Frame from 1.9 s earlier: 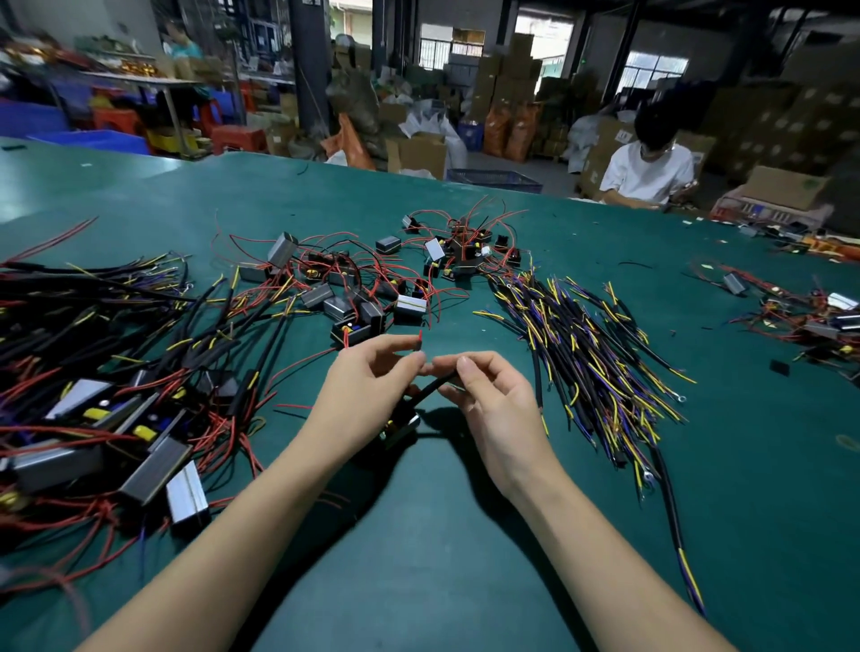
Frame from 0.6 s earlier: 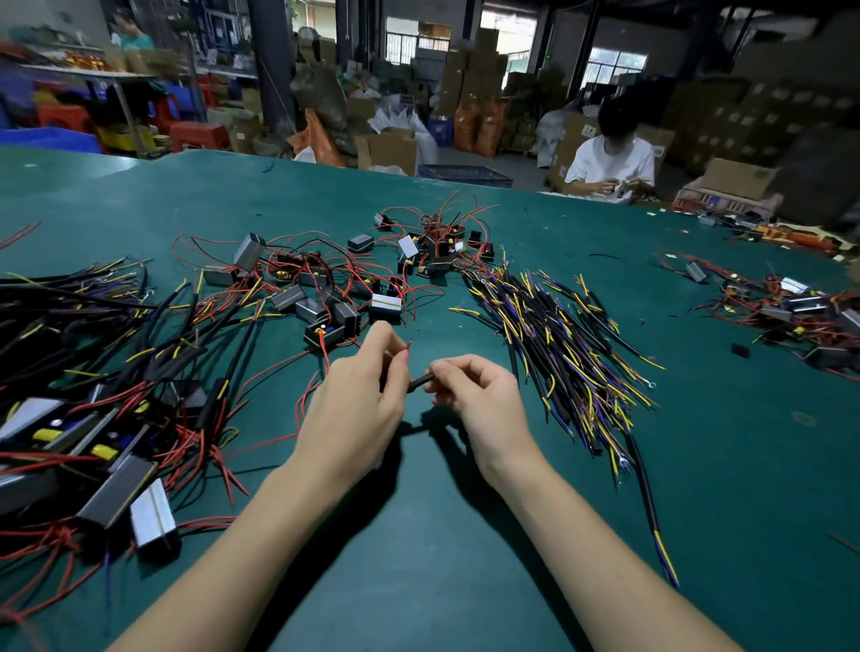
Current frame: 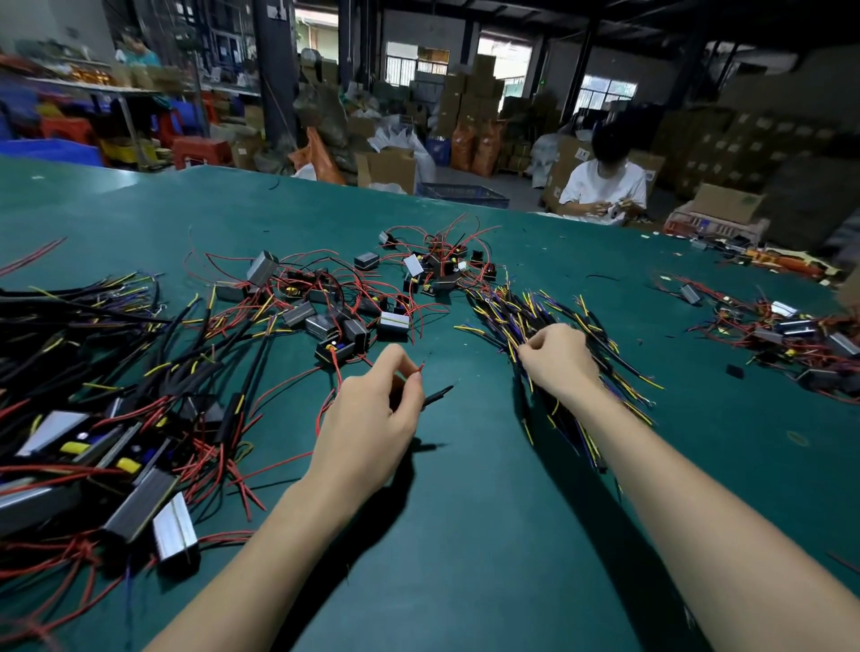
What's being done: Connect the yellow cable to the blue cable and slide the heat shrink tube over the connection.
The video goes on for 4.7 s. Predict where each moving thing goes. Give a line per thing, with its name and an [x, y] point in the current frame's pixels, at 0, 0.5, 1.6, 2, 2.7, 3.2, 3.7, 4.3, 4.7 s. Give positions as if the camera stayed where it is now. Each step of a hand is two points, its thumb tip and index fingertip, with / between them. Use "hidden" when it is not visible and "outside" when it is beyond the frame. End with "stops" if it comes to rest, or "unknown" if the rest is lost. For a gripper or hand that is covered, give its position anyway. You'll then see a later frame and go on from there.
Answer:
black cable with yellow and blue wires: hidden hidden [514, 378] [500, 397] [471, 386] [484, 412] [479, 406] [451, 405] [477, 390]
left hand: [418, 373]/[413, 386] [423, 371]/[414, 385] [414, 365]/[423, 384] [416, 364]/[425, 387] [436, 371]/[445, 384] [447, 392]/[440, 409] [454, 399]/[460, 404] [432, 380]/[440, 384] [430, 375]/[432, 394]
right hand: [529, 349]/[525, 361] [522, 328]/[517, 337] [533, 364]/[519, 392] [451, 393]/[448, 389] [466, 378]/[464, 382] [460, 380]/[462, 383] [467, 375]/[463, 379] [443, 383]/[442, 389] [446, 380]/[448, 389]

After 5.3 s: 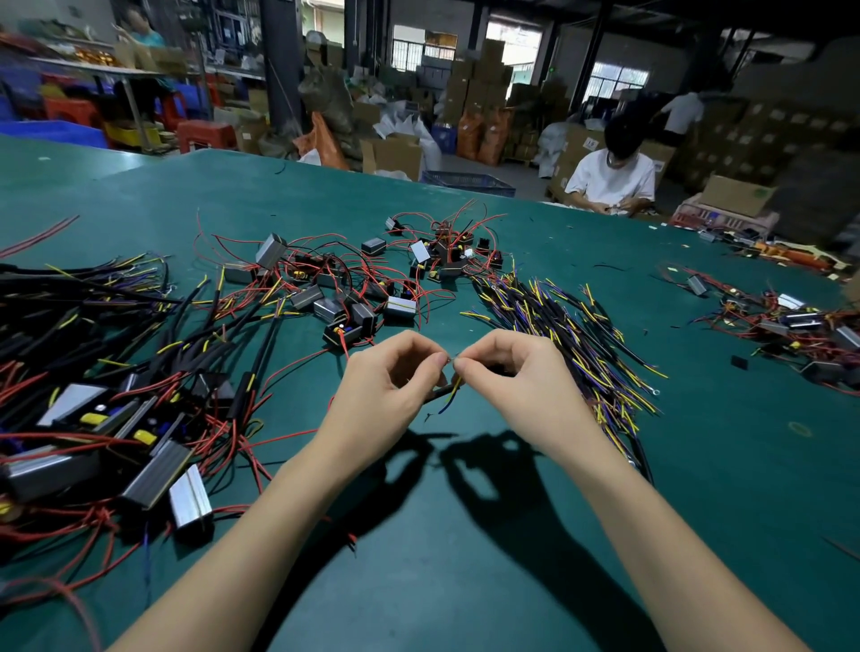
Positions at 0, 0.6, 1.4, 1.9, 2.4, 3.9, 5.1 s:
black cable with yellow and blue wires: [490, 372] [485, 372] [502, 375] [570, 340] [588, 391] [516, 390] [514, 418]
black heat shrink tube on black lead: [438, 394] [437, 391] [428, 407] [421, 417] hidden hidden hidden
left hand: [440, 355]/[445, 365] [439, 357]/[447, 372] [454, 381]/[450, 381] [446, 375]/[446, 385] [460, 382]/[455, 388] [464, 393]/[455, 407] [443, 380]/[435, 396]
right hand: [457, 364]/[457, 370] [455, 367]/[451, 368] [457, 371]/[456, 380] [461, 364]/[463, 374] [454, 381]/[461, 389] [475, 382]/[472, 392] [443, 391]/[448, 389]

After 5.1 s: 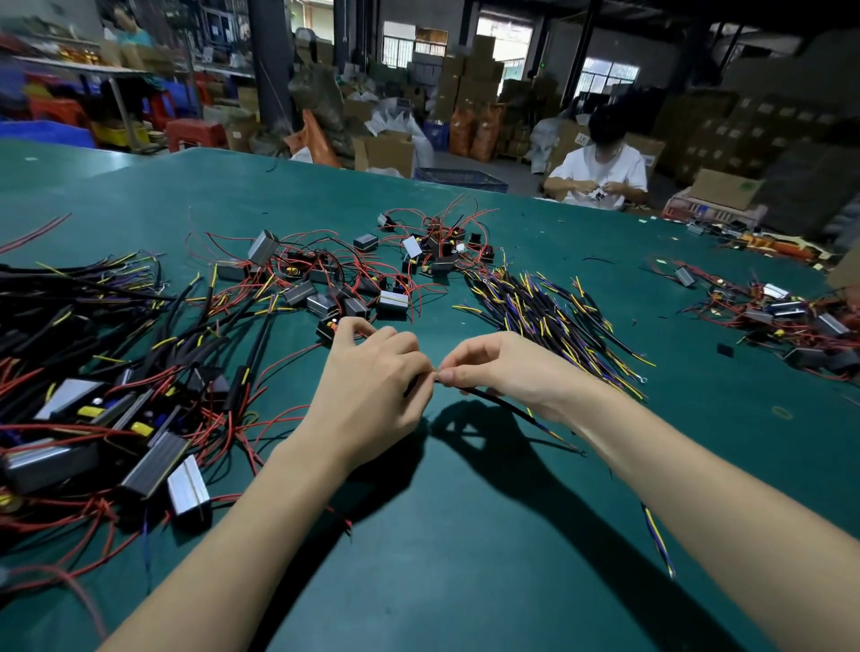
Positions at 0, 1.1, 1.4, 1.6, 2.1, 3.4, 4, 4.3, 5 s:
black cable with yellow and blue wires: [504, 405] [515, 432] [556, 406] [541, 406] [503, 405] [502, 373] [495, 412] [491, 415] hidden
black heat shrink tube on black lead: hidden hidden [418, 411] [407, 410] [409, 409] [403, 391] [410, 399] [407, 396] [406, 406]
black heat shrink tube on red lead: hidden hidden hidden hidden hidden [403, 401] [421, 414] [418, 415] [419, 426]
left hand: [434, 370]/[427, 385] [425, 393]/[413, 397] [434, 388]/[423, 393] [424, 375]/[423, 382] [422, 377]/[421, 376] [419, 370]/[428, 402] [435, 370]/[439, 376] [428, 358]/[432, 379] [431, 368]/[432, 394]
right hand: [434, 381]/[439, 379] [433, 384]/[435, 392] [448, 375]/[448, 390] [442, 361]/[445, 374] [437, 368]/[430, 384] [428, 340]/[436, 353] [446, 370]/[448, 383] [443, 371]/[441, 378] [442, 371]/[440, 379]

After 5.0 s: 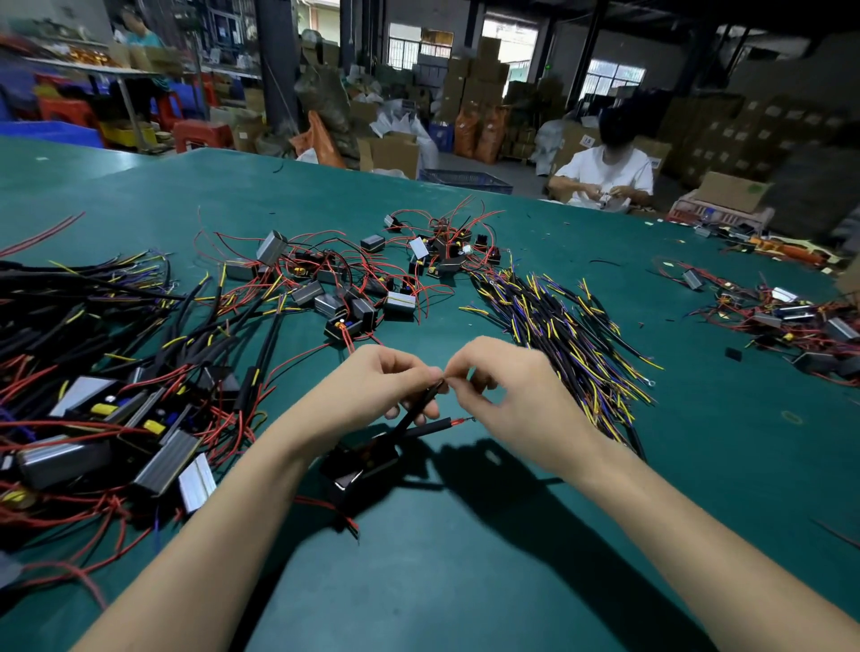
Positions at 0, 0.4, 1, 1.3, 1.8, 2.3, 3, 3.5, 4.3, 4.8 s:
small metal module with red and black leads: [361, 465] [361, 458] [367, 455] [367, 452] hidden hidden hidden [374, 460] [384, 464] [391, 466]
black cable with yellow and blue wires: hidden hidden hidden hidden [541, 434] [542, 435] [543, 436] [537, 438] [527, 442] [520, 431]
black heat shrink tube on red lead: [429, 428] [428, 422] [432, 423] [430, 422] [443, 413] [445, 414] [450, 417] [444, 427] [458, 440] [454, 429]
left hand: [441, 370]/[442, 396] [448, 374]/[446, 375] [444, 378]/[449, 393] [443, 372]/[447, 387] [448, 370]/[449, 374] [444, 368]/[445, 383] [460, 374]/[461, 378] [457, 383]/[455, 406] [474, 390]/[468, 400] [460, 383]/[463, 396]
right hand: [453, 373]/[450, 381] [454, 371]/[456, 379] [460, 371]/[451, 375] [450, 375]/[446, 379] [454, 383]/[461, 392] [477, 393]/[472, 387] [460, 374]/[461, 388] [466, 369]/[471, 378] [474, 388]/[480, 402] [476, 369]/[478, 378]

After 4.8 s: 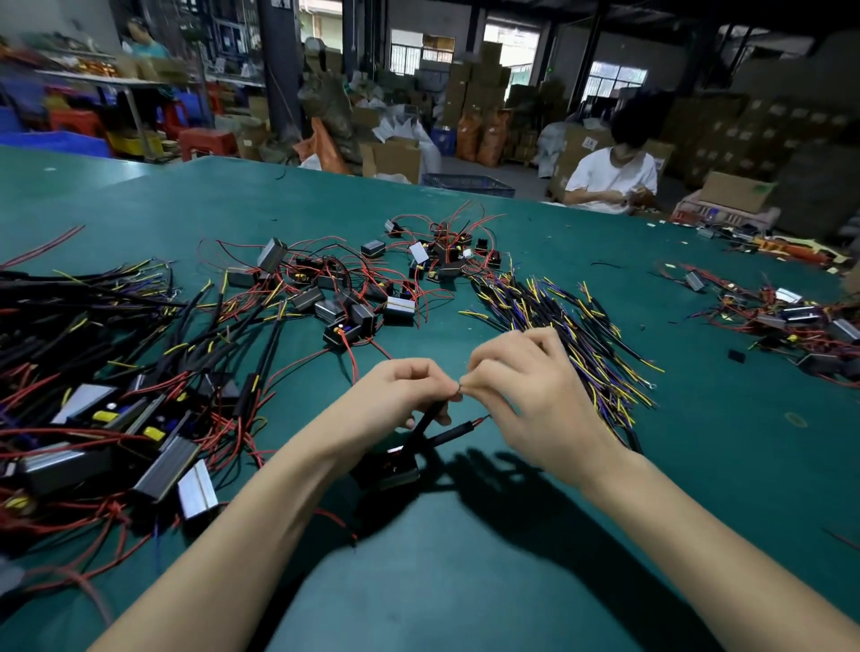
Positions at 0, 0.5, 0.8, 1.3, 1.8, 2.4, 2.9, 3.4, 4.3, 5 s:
small metal module with red and black leads: [387, 472] [382, 468] [378, 468] [377, 470] [382, 471] [378, 464] [381, 457] [379, 465] [379, 455] hidden
black cable with yellow and blue wires: [516, 436] [509, 425] [523, 433] [545, 446] [532, 443] [530, 445] [529, 447] [514, 447] [520, 431] [522, 415]
black heat shrink tube on black lead: [427, 418] [424, 421] [422, 415] [433, 424] [444, 416] [455, 405] [465, 403] [460, 411] [475, 396] [467, 398]
black heat shrink tube on red lead: [450, 434] [447, 437] [444, 433] [444, 450] [451, 449] [448, 437] [444, 434] [441, 444] [440, 422] [437, 416]
left hand: [456, 388]/[458, 401] [459, 388]/[457, 404] [454, 385]/[456, 400] [438, 421]/[446, 418] [445, 424]/[444, 418] [456, 409]/[455, 411] [467, 400]/[473, 406] [457, 416]/[468, 410] [456, 388]/[464, 393] [453, 394]/[461, 393]
right hand: [472, 375]/[474, 384] [464, 386]/[469, 393] [461, 378]/[467, 383] [488, 404]/[489, 416] [474, 399]/[478, 409] [475, 401]/[478, 411] [482, 409]/[480, 406] [478, 420]/[474, 417] [493, 400]/[494, 401] [488, 413]/[493, 406]

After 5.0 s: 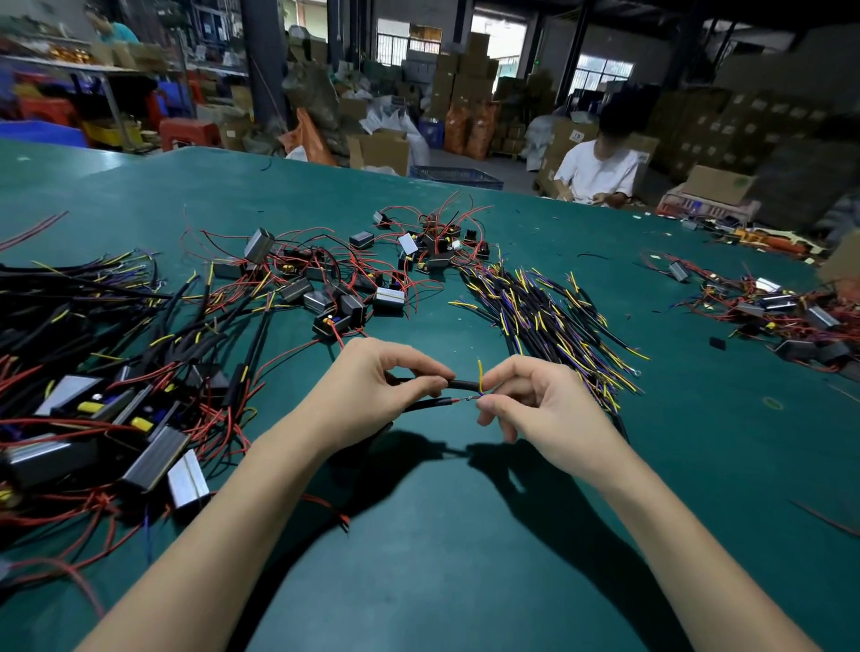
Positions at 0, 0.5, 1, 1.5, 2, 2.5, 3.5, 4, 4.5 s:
small metal module with red and black leads: hidden hidden hidden hidden hidden hidden [422, 397] [443, 369] hidden
black cable with yellow and blue wires: [511, 401] [515, 394] [514, 391] [520, 392] [514, 378] [514, 377] [482, 305] [511, 270] [418, 287]
black heat shrink tube on black lead: [457, 384] [458, 374] [465, 374] [465, 381] [443, 365] [445, 367] [443, 316] [484, 274] hidden
black heat shrink tube on red lead: [427, 403] [444, 401] [459, 390] [471, 394] [442, 386] [451, 384] [451, 346] [485, 313] [392, 310]
left hand: [443, 381]/[451, 380] [457, 414]/[442, 401] [464, 397]/[462, 388] [458, 406]/[460, 398] [433, 363]/[442, 362] [452, 374]/[450, 356] [460, 423]/[445, 354] [493, 409]/[483, 336] [366, 345]/[377, 248]
right hand: [477, 399]/[482, 392] [492, 397]/[500, 392] [484, 393]/[486, 391] [480, 396]/[479, 397] [476, 379]/[473, 380] [477, 377]/[472, 364] [485, 308]/[479, 303] [516, 260]/[514, 255] [428, 296]/[423, 287]

